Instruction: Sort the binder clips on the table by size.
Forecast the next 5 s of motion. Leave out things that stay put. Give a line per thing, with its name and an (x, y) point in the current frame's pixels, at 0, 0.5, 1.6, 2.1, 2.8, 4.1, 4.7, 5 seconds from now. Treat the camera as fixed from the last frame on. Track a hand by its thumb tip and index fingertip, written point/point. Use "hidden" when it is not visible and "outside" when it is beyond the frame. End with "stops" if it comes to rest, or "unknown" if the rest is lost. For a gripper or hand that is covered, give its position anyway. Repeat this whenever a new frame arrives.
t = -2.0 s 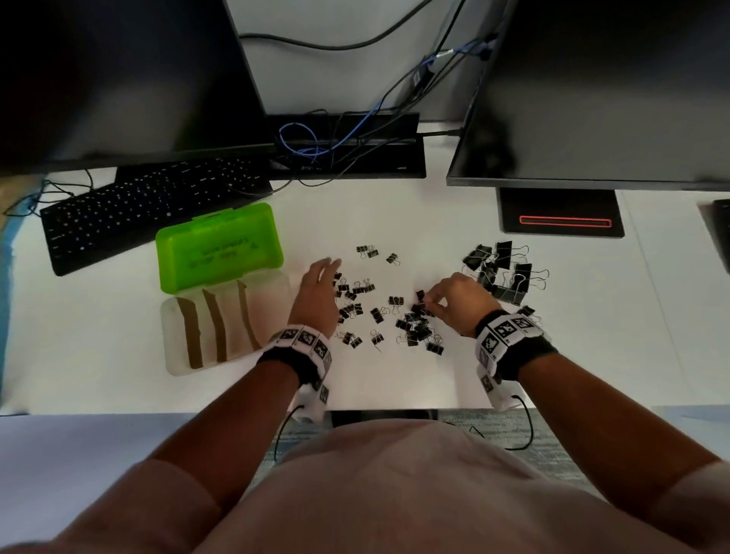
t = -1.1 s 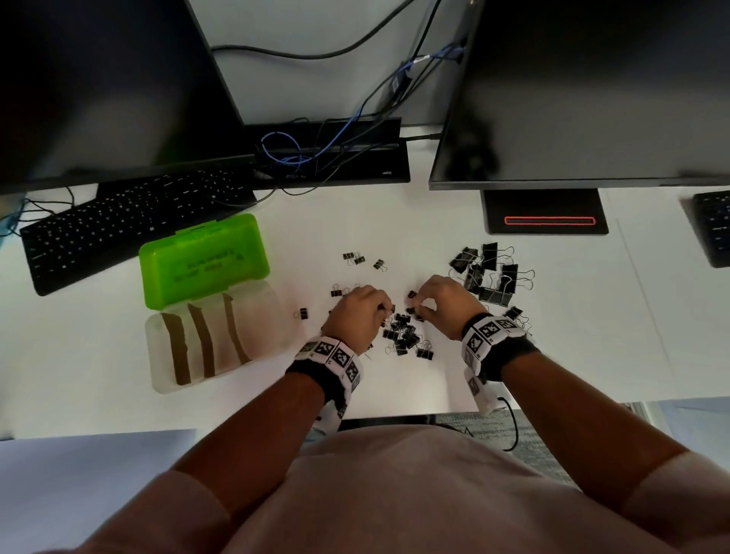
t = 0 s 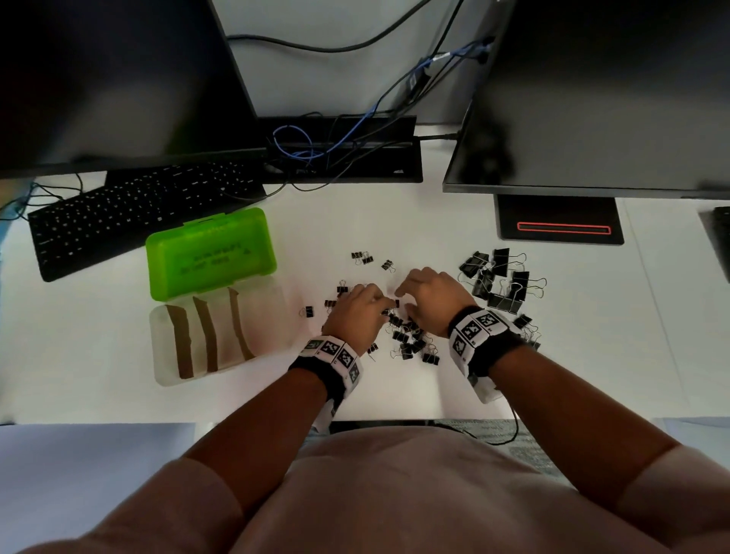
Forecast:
left hand: (386, 317)/(392, 303) (368, 312)/(382, 287) (378, 353)/(367, 344) (360, 363)/(360, 341) (348, 337)/(324, 296) (339, 325)/(339, 313) (360, 313)/(359, 310) (392, 311)/(398, 310)
right hand: (407, 306)/(398, 294) (400, 316)/(386, 298) (384, 361)/(382, 348) (375, 323)/(376, 312) (371, 306)/(342, 277) (368, 302)/(355, 297) (380, 322)/(374, 308) (399, 316)/(403, 314)

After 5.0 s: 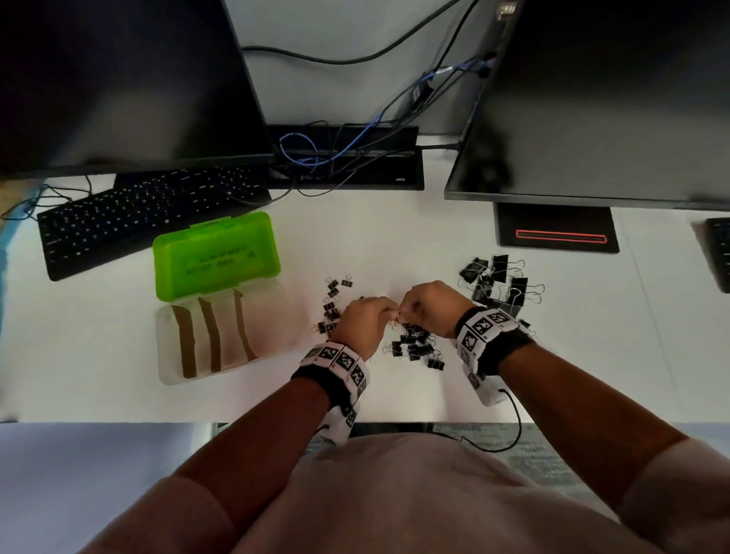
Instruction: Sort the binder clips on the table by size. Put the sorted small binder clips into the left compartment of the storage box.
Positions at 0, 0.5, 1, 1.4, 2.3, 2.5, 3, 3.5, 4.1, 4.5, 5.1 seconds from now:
bunch of small black binder clips: hidden hidden hidden (344, 327) (342, 319) (341, 316) (341, 312) (278, 304) (168, 354) (174, 350) (175, 356)
bunch of small black binder clips: hidden hidden (362, 310) (357, 319) (372, 304) (370, 301) (356, 303) (294, 296) (167, 322) (167, 319) (177, 322)
left hand: (394, 314)/(399, 314) (367, 342)/(364, 307) (358, 352)/(340, 295) (348, 335)/(340, 308) (344, 327)/(336, 314) (346, 320)/(336, 307) (340, 321)/(341, 305) (288, 312)/(280, 301) (168, 363)/(155, 353) (167, 360)/(160, 348) (149, 368)/(141, 341)
right hand: (401, 319)/(405, 317) (400, 307)/(398, 308) (380, 322)/(352, 293) (365, 320)/(345, 308) (368, 316)/(362, 308) (368, 312)/(361, 305) (356, 314)/(350, 305) (294, 309)/(284, 299) (148, 344)/(142, 332) (143, 335)/(143, 323) (163, 337)/(152, 332)

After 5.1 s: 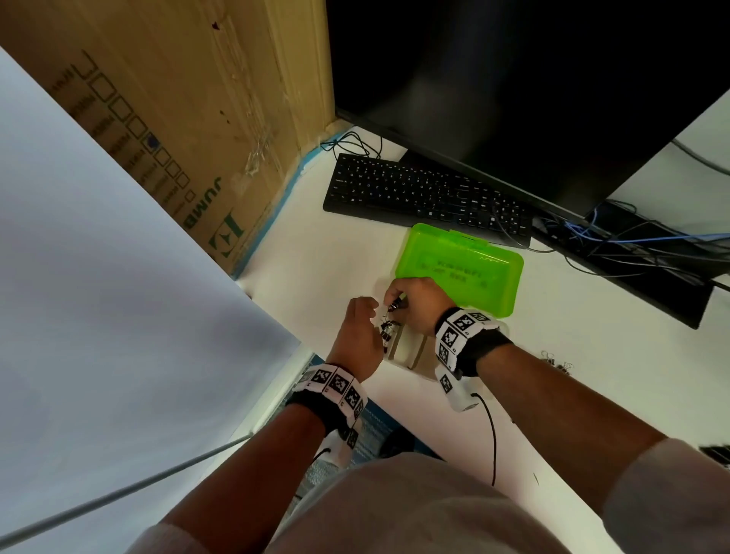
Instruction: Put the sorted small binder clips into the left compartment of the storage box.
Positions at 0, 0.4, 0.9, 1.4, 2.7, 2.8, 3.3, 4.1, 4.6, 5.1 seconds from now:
bunch of small black binder clips: (398, 304) (416, 302) (398, 313) (398, 313) (398, 313) (398, 313) (398, 313) hidden hidden hidden
bunch of small black binder clips: hidden hidden hidden hidden (545, 389) (548, 389) (568, 383) (433, 317) (391, 330) (386, 330)
bunch of small black binder clips: hidden hidden hidden hidden (558, 407) (559, 405) (572, 390) (450, 320) (396, 315) (393, 325)
left hand: (370, 332)/(377, 306) (389, 324)/(398, 309) (529, 379)/(548, 371) (532, 425)/(552, 361) (530, 382)/(536, 384) (532, 383)/(537, 384) (555, 382)/(557, 387) (425, 319)/(425, 322) (387, 334)/(388, 334) (391, 336)/(383, 311)
right hand: (394, 314)/(389, 304) (414, 308)/(403, 308) (565, 372)/(545, 360) (568, 399)/(559, 352) (565, 407)/(553, 398) (571, 405)/(554, 397) (589, 390)/(576, 389) (461, 319)/(454, 313) (405, 308)/(397, 303) (402, 315)/(389, 313)

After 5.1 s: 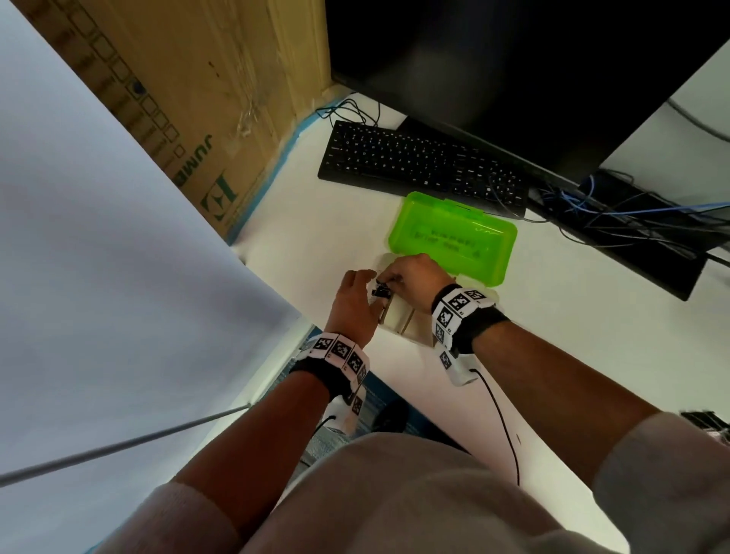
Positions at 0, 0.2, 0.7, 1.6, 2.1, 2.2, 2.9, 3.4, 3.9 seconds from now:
bunch of small black binder clips: (376, 294) (378, 298) (382, 311) hidden hidden hidden hidden hidden hidden
few small black binder clips: (530, 393) (530, 393) (530, 393) (522, 381) (530, 330) (507, 315) (380, 310) hidden hidden
small black binder clip: (529, 382) (529, 382) (529, 382) (538, 376) (540, 320) (524, 312) (389, 278) hidden hidden
left hand: (382, 301)/(375, 276) (395, 292)/(402, 279) (527, 359)/(543, 353) (515, 379)/(525, 381) (528, 332)/(532, 330) (506, 318)/(509, 318) (377, 313)/(383, 304) (412, 301)/(425, 303) (567, 403)/(580, 399)
right hand: (393, 279)/(380, 278) (426, 278)/(409, 276) (552, 356)/(533, 331) (550, 375)/(536, 371) (550, 322)/(543, 323) (533, 313)/(527, 316) (396, 274)/(389, 271) (436, 292)/(427, 291) (635, 423)/(613, 403)

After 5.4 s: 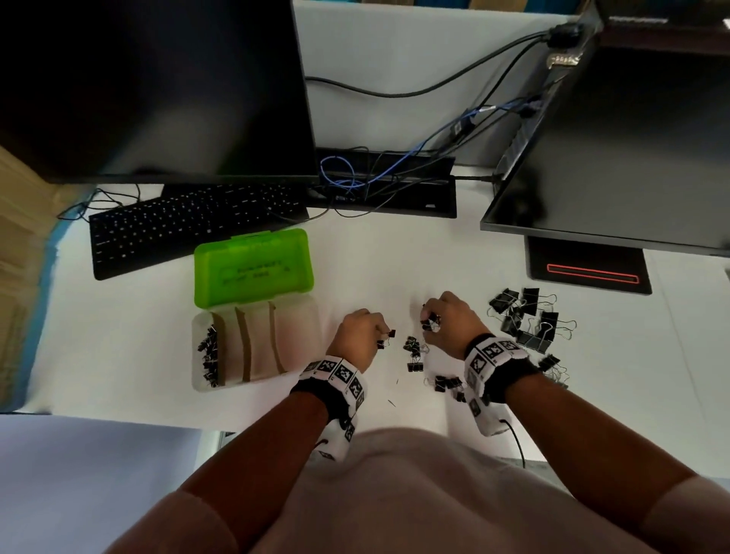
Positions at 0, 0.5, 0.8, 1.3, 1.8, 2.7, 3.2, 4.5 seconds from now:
bunch of black binder clips: (387, 338) (281, 324) (234, 369) (238, 369) (239, 367) (233, 364) stops
bunch of black binder clips: (431, 323) (306, 305) (241, 339) (228, 331) (234, 331) (234, 337) stops
bunch of black binder clips: (448, 385) (448, 385) (448, 385) (448, 385) (448, 385) (448, 385) (448, 385) (427, 373)
left hand: (368, 335)/(383, 337) (264, 326)/(271, 322) (220, 366)/(224, 359) (226, 366)/(231, 362) (223, 365)/(228, 358) (303, 338)/(311, 331) (411, 383)/(422, 341) (404, 371)/(409, 360)
right hand: (427, 333)/(424, 321) (298, 323)/(292, 306) (238, 357)/(229, 341) (215, 349)/(214, 332) (215, 349)/(221, 334) (315, 312)/(309, 310) (448, 379)/(445, 355) (427, 379)/(419, 363)

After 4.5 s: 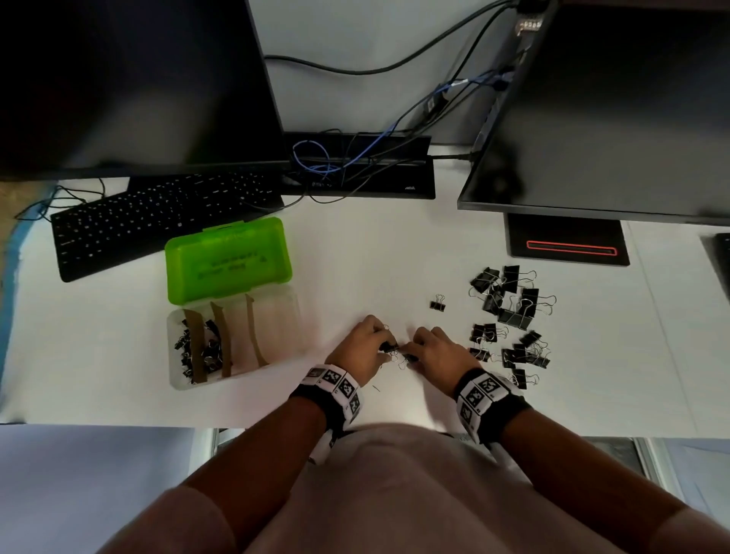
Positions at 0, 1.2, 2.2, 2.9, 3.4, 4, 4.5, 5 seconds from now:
black binder clip: (438, 305) (438, 305) (438, 305) (438, 305) (438, 305) (438, 325) (364, 301) (203, 340)
bunch of black binder clips: (387, 347) (315, 315) (219, 360) (211, 354) (211, 354) (211, 354) (211, 354) hidden
bunch of black binder clips: (409, 356) (338, 280) (205, 326) (211, 332) (208, 329) (208, 329) (208, 329) hidden
left hand: (387, 356)/(392, 345) (308, 319)/(313, 317) (209, 377)/(217, 360) (208, 369)/(214, 353) (243, 348)/(252, 343) (389, 344)/(398, 325) (364, 307)/(369, 291) (206, 344)/(201, 334)
right hand: (411, 362)/(402, 346) (331, 295)/(327, 280) (192, 323)/(189, 316) (214, 331)/(199, 325) (260, 313)/(246, 305) (443, 326)/(431, 324) (382, 296)/(371, 290) (226, 329)/(214, 333)

